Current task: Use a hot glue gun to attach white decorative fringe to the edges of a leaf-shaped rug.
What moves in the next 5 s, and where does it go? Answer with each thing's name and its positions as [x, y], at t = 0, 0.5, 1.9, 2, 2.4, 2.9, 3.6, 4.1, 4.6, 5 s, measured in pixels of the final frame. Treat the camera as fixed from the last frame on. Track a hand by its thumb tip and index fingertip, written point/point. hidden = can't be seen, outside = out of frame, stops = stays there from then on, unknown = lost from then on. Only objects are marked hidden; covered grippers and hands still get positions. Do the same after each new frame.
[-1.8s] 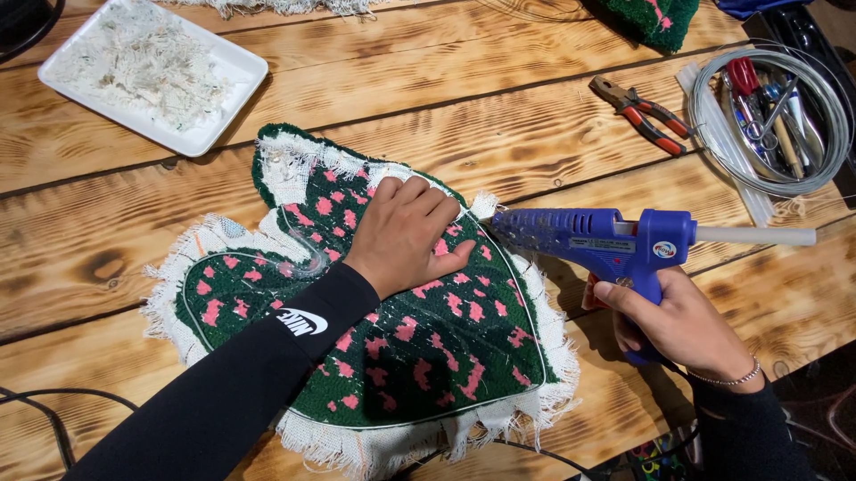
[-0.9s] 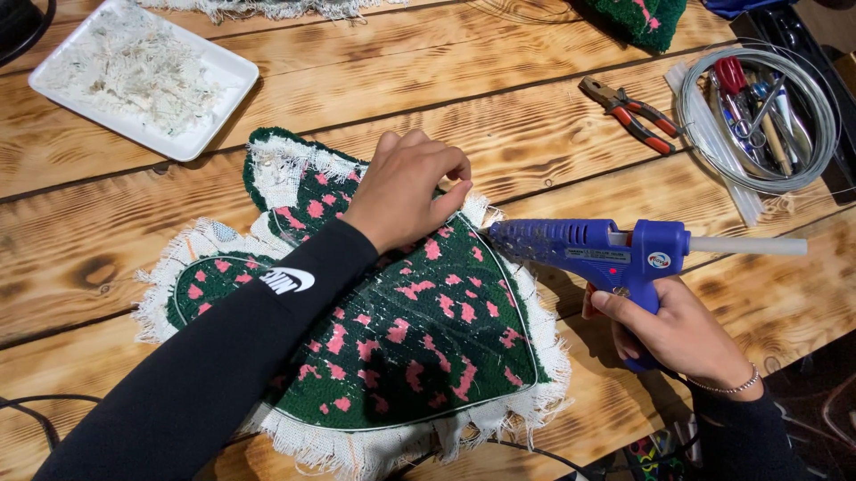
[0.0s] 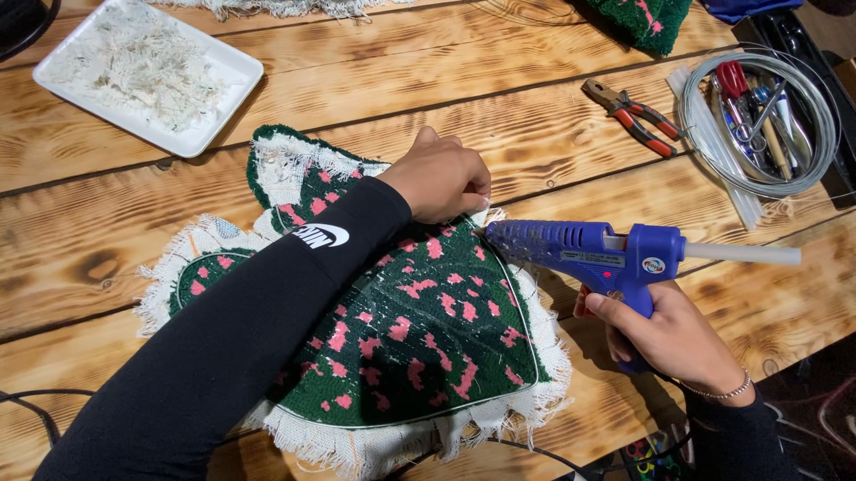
blue hot glue gun: [609, 261] [607, 272] [623, 272] [625, 273] [623, 272] [623, 273] [626, 272] [628, 272] [632, 272] [636, 270]
left hand: [485, 209]/[477, 205] [478, 210]/[472, 206] [456, 266]/[462, 237] [454, 267]/[463, 237] [447, 261]/[458, 225] [444, 262]/[453, 229] [443, 264]/[447, 228] [447, 264]/[452, 229] [444, 264]/[455, 231] [443, 267]/[451, 236]
right hand: [594, 303]/[595, 318] [587, 313]/[581, 314] [615, 315]/[592, 313] [618, 314]/[593, 312] [615, 314]/[590, 312] [613, 317]/[585, 315] [618, 312]/[595, 310] [618, 314]/[593, 310] [625, 316]/[597, 310] [627, 311]/[597, 307]

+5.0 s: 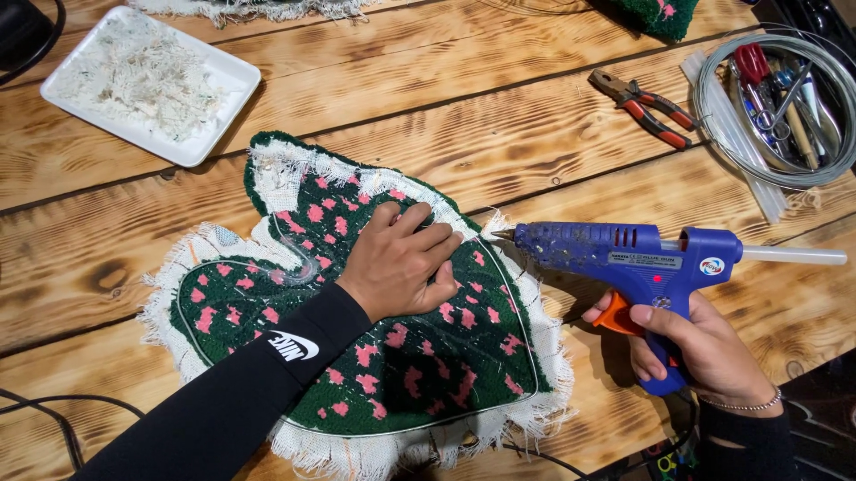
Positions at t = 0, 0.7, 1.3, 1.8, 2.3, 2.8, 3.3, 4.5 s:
left hand: [447, 266]/[455, 235] [444, 268]/[459, 236] [436, 252]/[444, 224] [437, 253]/[444, 223] [438, 251]/[443, 219] [434, 248]/[439, 222] [433, 253]/[439, 213] [429, 255]/[428, 211]

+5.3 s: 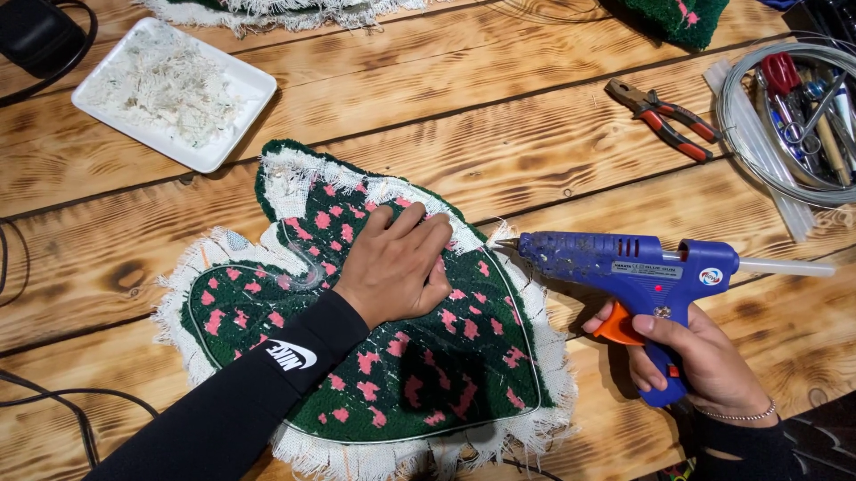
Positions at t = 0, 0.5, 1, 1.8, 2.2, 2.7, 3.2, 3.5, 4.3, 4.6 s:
blue hot glue gun: [650, 274] [648, 275] [652, 276] [657, 277] [655, 276] [639, 271] [632, 273] [634, 277] [638, 285] [643, 288]
left hand: [439, 268]/[439, 232] [438, 265]/[439, 229] [439, 265]/[435, 228] [438, 260]/[429, 216] [455, 252]/[440, 215] [467, 265]/[458, 248] [466, 264]/[456, 247] [464, 259]/[453, 247] [461, 256]/[449, 245] [478, 281]/[449, 242]
right hand: [641, 318]/[612, 313] [640, 318]/[613, 314] [645, 319]/[617, 312] [649, 319]/[613, 315] [648, 321]/[616, 316] [631, 313]/[613, 312] [624, 316]/[616, 317] [625, 320]/[619, 321] [626, 325]/[625, 332] [630, 327]/[621, 331]

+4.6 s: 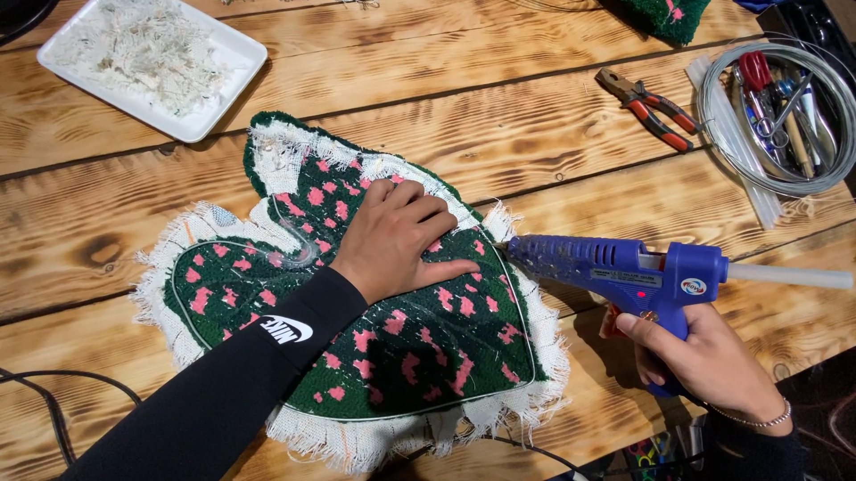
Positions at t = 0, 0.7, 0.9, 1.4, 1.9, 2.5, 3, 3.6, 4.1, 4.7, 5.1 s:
blue hot glue gun: [634, 279] [639, 277] [639, 270] [623, 253] [641, 264] [635, 267] [638, 266] [646, 267] stops
green and pink leaf-shaped rug with white fringe: [357, 294] [368, 300] [374, 304] [375, 312] [374, 314] stops
left hand: [473, 268]/[445, 228] [480, 292]/[442, 221] [486, 285]/[439, 224] [491, 280]/[444, 215] [470, 213]/[452, 196] [483, 181]/[448, 187] [458, 237]/[432, 219] [477, 285]/[454, 229] [478, 288]/[448, 226] [472, 285]/[448, 239] [488, 189]/[469, 190]
right hand: [620, 316]/[611, 320] [625, 315]/[622, 324] [625, 308]/[624, 319] [612, 296]/[628, 323] [625, 302]/[628, 319] [623, 307]/[623, 319] [623, 305]/[625, 315] [630, 305]/[629, 316] [634, 309]/[626, 310] [636, 311]/[621, 309] [631, 312]/[614, 310]

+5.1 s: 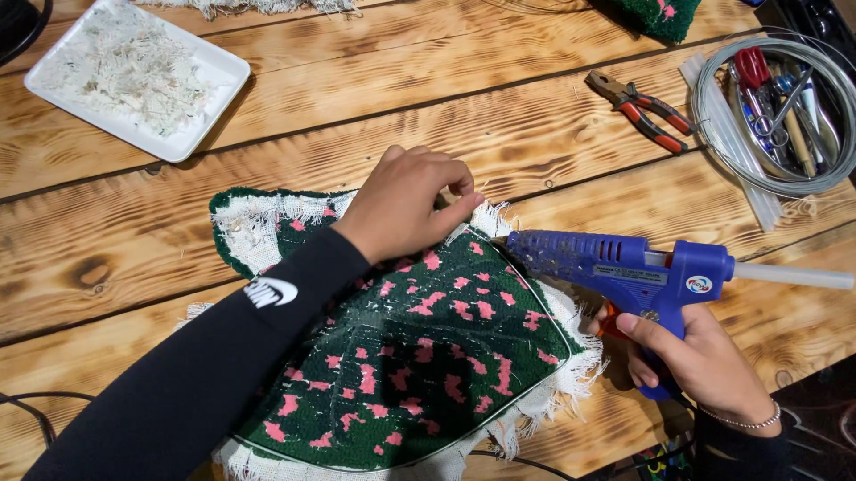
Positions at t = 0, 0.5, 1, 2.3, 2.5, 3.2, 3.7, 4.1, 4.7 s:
blue hot glue gun: [637, 278] [625, 281] [611, 279] [619, 289] [603, 286] [607, 291] [651, 305] [661, 312] [662, 313]
left hand: [477, 201]/[459, 202] [504, 213]/[511, 178] [501, 217]/[518, 173] [504, 212]/[516, 185] [506, 212]/[517, 186] [502, 211]/[516, 186] [496, 231]/[510, 206] [478, 261]/[482, 244] [467, 286]/[481, 249]
right hand: [624, 320]/[608, 318] [615, 322]/[611, 326] [597, 318]/[601, 326] [604, 331]/[603, 329] [591, 329]/[595, 306] [600, 334]/[596, 301] [635, 346]/[614, 343] [648, 354]/[623, 347] [648, 352]/[621, 347]

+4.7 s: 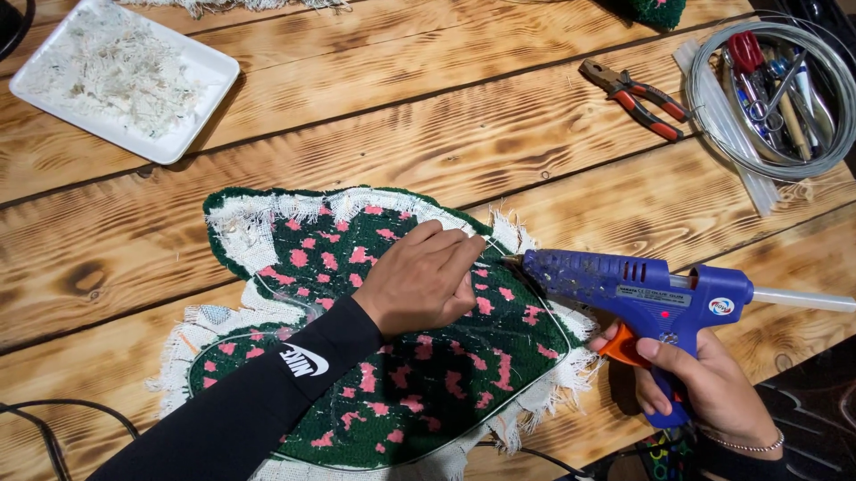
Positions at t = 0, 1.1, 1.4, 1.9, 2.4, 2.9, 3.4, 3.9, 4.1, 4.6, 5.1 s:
blue hot glue gun: [657, 299] [653, 299] [650, 297] [654, 299] [641, 296] [632, 290] [624, 294] [605, 301] [613, 297] [603, 277] [610, 278]
left hand: [461, 279]/[474, 242] [455, 281]/[467, 234] [454, 276]/[461, 233] [456, 278]/[460, 233] [460, 284]/[463, 236] [462, 240]/[434, 257] [448, 230]/[423, 241] [475, 290]/[455, 270] [475, 278]/[458, 258] [476, 266]/[457, 247] [475, 267]/[454, 251]
right hand: [644, 339]/[618, 335] [642, 340]/[612, 329] [637, 339]/[610, 327] [642, 340]/[613, 331] [630, 337]/[607, 328] [619, 330]/[603, 328] [613, 334]/[598, 334] [595, 341]/[610, 357] [601, 337]/[604, 341] [587, 315]/[597, 321] [599, 323]/[597, 318]

